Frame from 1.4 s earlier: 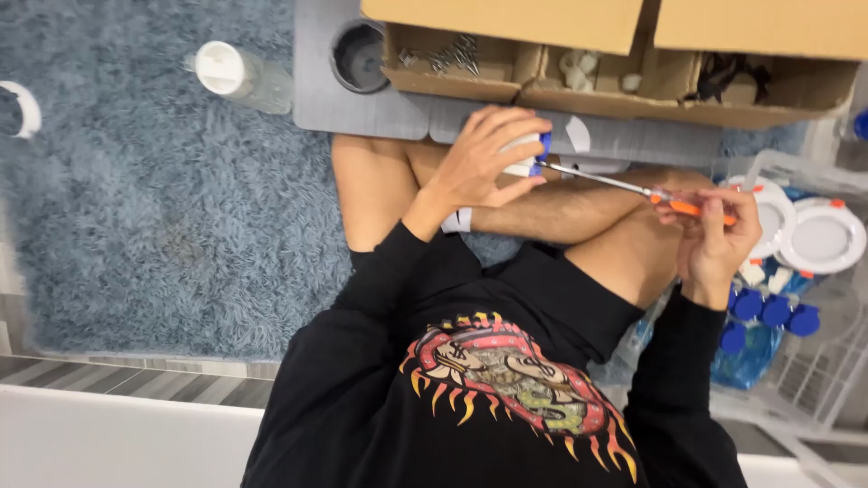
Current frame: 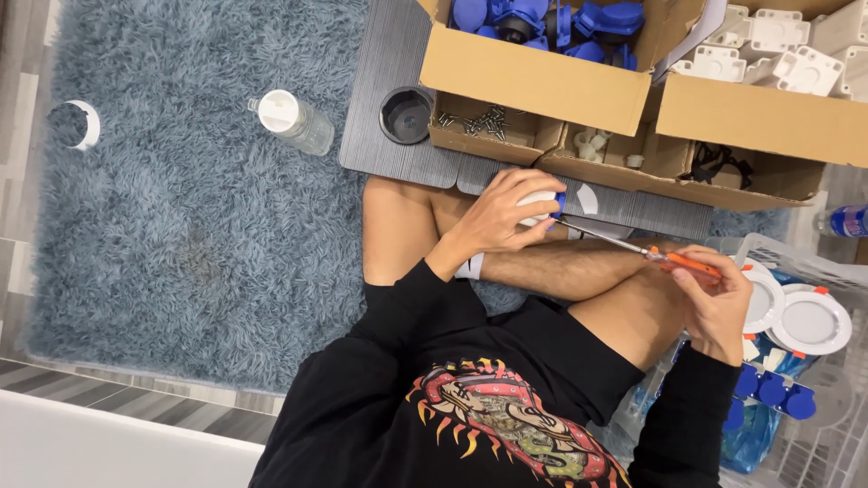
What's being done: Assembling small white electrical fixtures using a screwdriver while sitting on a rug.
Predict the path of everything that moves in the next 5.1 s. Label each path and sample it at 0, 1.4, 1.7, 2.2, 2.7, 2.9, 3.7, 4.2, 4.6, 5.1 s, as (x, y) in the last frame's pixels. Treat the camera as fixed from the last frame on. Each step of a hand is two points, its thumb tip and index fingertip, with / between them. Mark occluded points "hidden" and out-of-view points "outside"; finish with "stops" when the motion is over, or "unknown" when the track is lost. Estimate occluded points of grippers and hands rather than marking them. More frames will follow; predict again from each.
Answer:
left hand: (549, 220)/(554, 209) (550, 217)/(554, 208) (548, 217)/(554, 205) (548, 216)/(558, 200) (548, 215)/(558, 199) (548, 215)/(559, 201) (543, 218)/(554, 200) (546, 215)/(552, 201) (553, 213)/(565, 204) (504, 130)/(499, 131)
right hand: (676, 275)/(689, 257) (686, 251)/(673, 255) (674, 271)/(691, 251) (682, 270)/(694, 253) (677, 268)/(686, 254) (685, 253)/(672, 249) (677, 263)/(683, 250) (675, 274)/(686, 259) (682, 278)/(693, 264) (688, 279)/(700, 264)

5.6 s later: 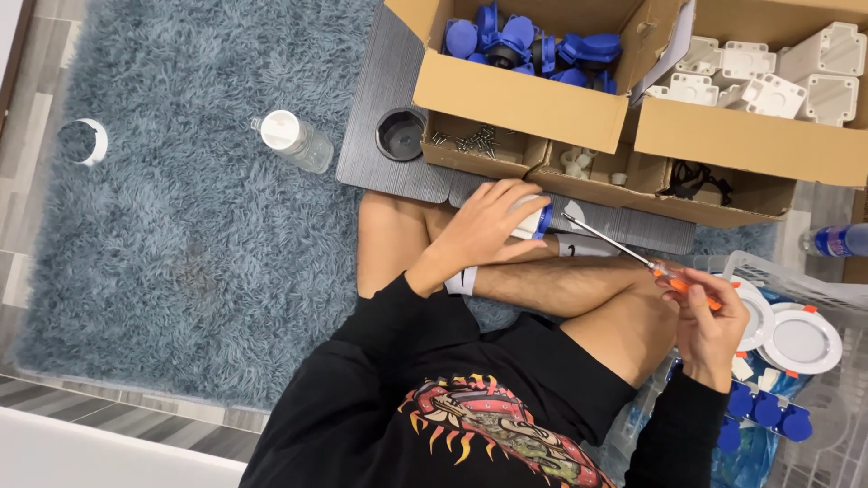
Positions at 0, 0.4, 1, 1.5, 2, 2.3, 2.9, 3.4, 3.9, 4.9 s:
left hand: (546, 243)/(546, 196) (542, 234)/(546, 189) (541, 229)/(549, 214) (545, 230)/(550, 217) (543, 232)/(554, 218) (545, 233)/(556, 220) (543, 234)/(560, 224) (542, 233)/(561, 221) (537, 233)/(557, 220) (538, 228)/(555, 218)
right hand: (694, 287)/(693, 273) (697, 284)/(695, 273) (697, 287)/(693, 277) (692, 289)/(691, 281) (694, 278)/(689, 270) (677, 279)/(671, 273) (678, 273)/(662, 271) (685, 272)/(670, 261) (670, 285)/(681, 266) (670, 275)/(679, 260)

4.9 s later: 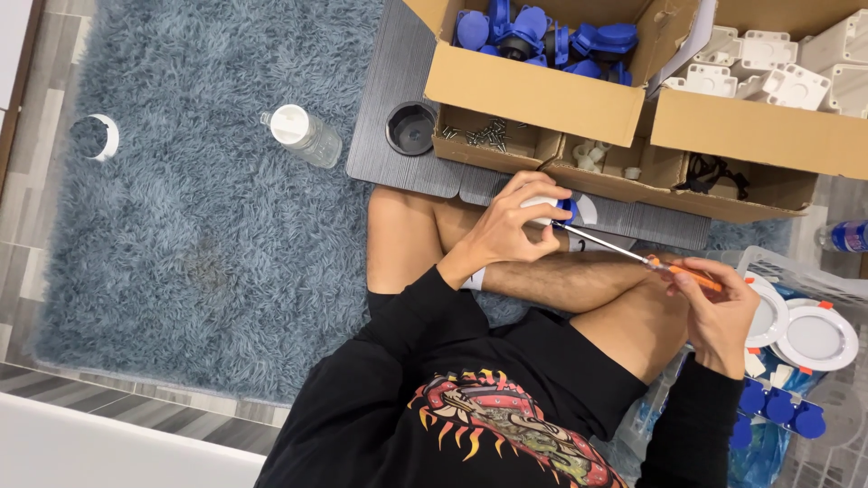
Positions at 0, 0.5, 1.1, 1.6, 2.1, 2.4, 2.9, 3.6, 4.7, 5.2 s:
orange-handled screwdriver: (640, 259) (642, 263) (642, 262) (643, 265) (645, 269) (649, 266) (656, 269) (668, 278) (800, 422) (823, 465)
left hand: (548, 227)/(566, 217) (548, 228)/(566, 218) (550, 229)/(566, 219) (552, 230)/(567, 221) (551, 230)/(564, 223) (555, 234)/(562, 224) (550, 234)/(558, 229) (556, 230)/(564, 227) (568, 230)/(575, 231) (565, 235)/(570, 227)
right hand: (680, 277)/(690, 262) (678, 280)/(686, 267) (677, 285)/(691, 263) (680, 285)/(683, 272) (699, 270)/(673, 269) (685, 284)/(687, 271) (685, 292)/(692, 279) (701, 312)/(713, 302) (822, 467)/(850, 469) outside

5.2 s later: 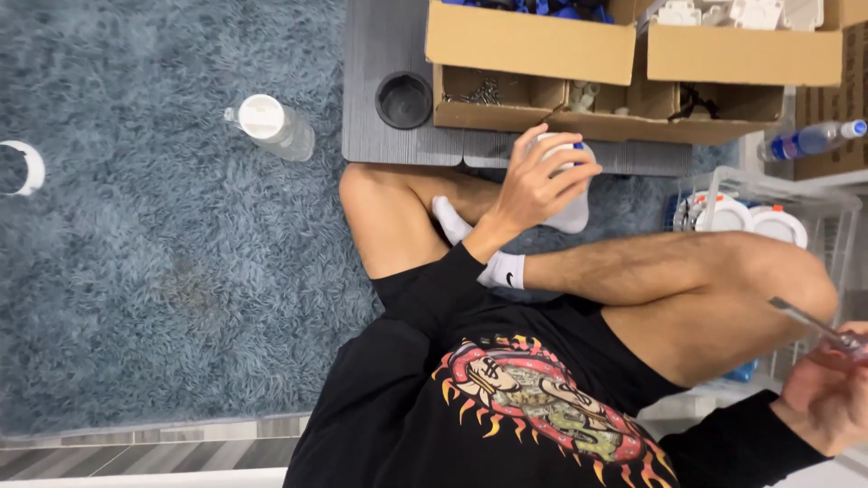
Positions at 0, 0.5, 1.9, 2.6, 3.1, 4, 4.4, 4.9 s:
orange-handled screwdriver: (835, 336) (806, 302) (661, 192) (659, 190) (658, 198) (647, 204) stops
white plastic socket housing: (557, 153) (578, 166) (581, 163) (571, 164) (563, 166) stops
blue capped socket insert: (578, 153) (608, 166) (607, 154) (597, 159) (588, 162) (593, 166) stops
left hand: (588, 177)/(596, 167) (530, 116)/(537, 112) (582, 184)/(599, 152) (585, 186)/(589, 169) (575, 187)/(584, 172) stops
right hand: (861, 370)/(865, 350) (856, 345)/(846, 342) (720, 195)/(713, 186) (715, 192)/(711, 185) (715, 199)/(711, 195) (701, 194)/(684, 201) (682, 221)/(691, 208) (685, 208)/(686, 193)

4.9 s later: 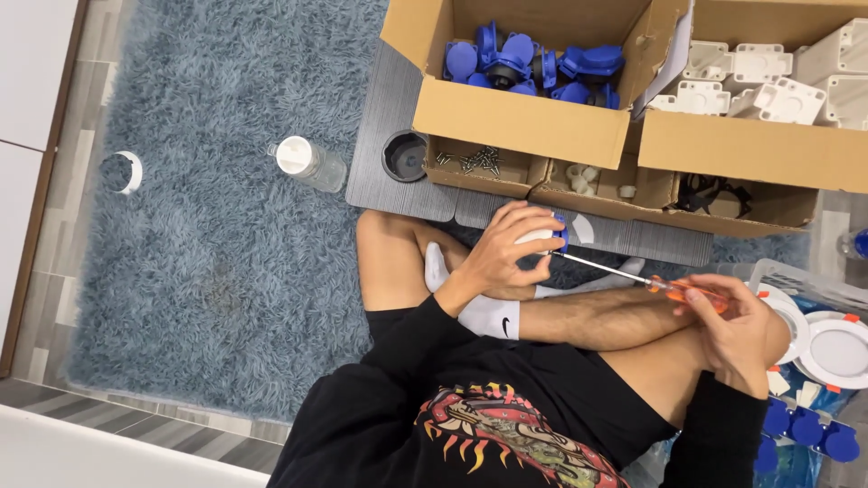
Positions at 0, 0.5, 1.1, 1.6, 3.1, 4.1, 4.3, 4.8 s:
orange-handled screwdriver: (644, 281) (641, 284) (639, 285) (637, 279) (649, 289) (657, 295) (660, 295) (635, 310)
left hand: (547, 258)/(561, 243) (544, 258)/(556, 246) (543, 256)/(555, 246) (543, 256)/(555, 246) (552, 260)/(563, 252) (555, 258)/(564, 244) (554, 261)/(569, 252) (531, 249)/(538, 244)
right hand: (690, 296)/(697, 279) (688, 290)/(685, 284) (687, 286)/(680, 283) (678, 295)/(676, 274) (696, 307)/(694, 286) (694, 317)/(705, 307) (702, 318)/(709, 308) (669, 327)/(674, 311)

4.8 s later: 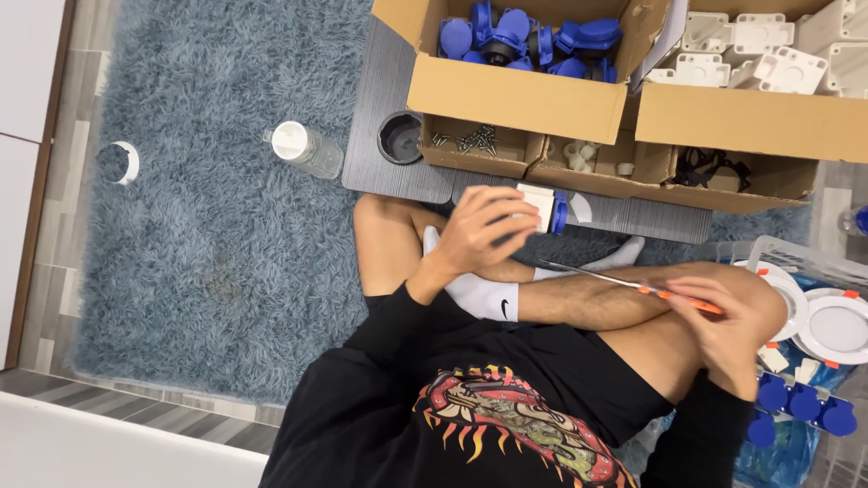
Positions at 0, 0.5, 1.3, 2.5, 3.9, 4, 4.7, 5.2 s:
orange-handled screwdriver: (635, 286) (563, 267) (551, 284) (548, 279) (564, 286) stops
blue capped socket insert: (559, 213) (557, 220) (556, 212) (530, 206) (550, 296) (550, 298) (510, 268) (505, 265)
black rubber gasket: hidden hidden hidden hidden (564, 295) (566, 296) (770, 206) hidden
left hand: (529, 226)/(536, 220) (476, 146)/(482, 140) (544, 231)/(572, 205) (544, 229)/(560, 205) (568, 328)/(558, 296) (567, 328)/(558, 298) (526, 293)/(501, 260) (506, 268)/(498, 247)
right hand: (670, 302)/(674, 286) (576, 277)/(576, 271) (557, 297)/(553, 288) (555, 298)/(553, 286) (576, 288)/(569, 285) (575, 287)/(569, 284) (814, 219)/(815, 212) (615, 272)/(614, 263)

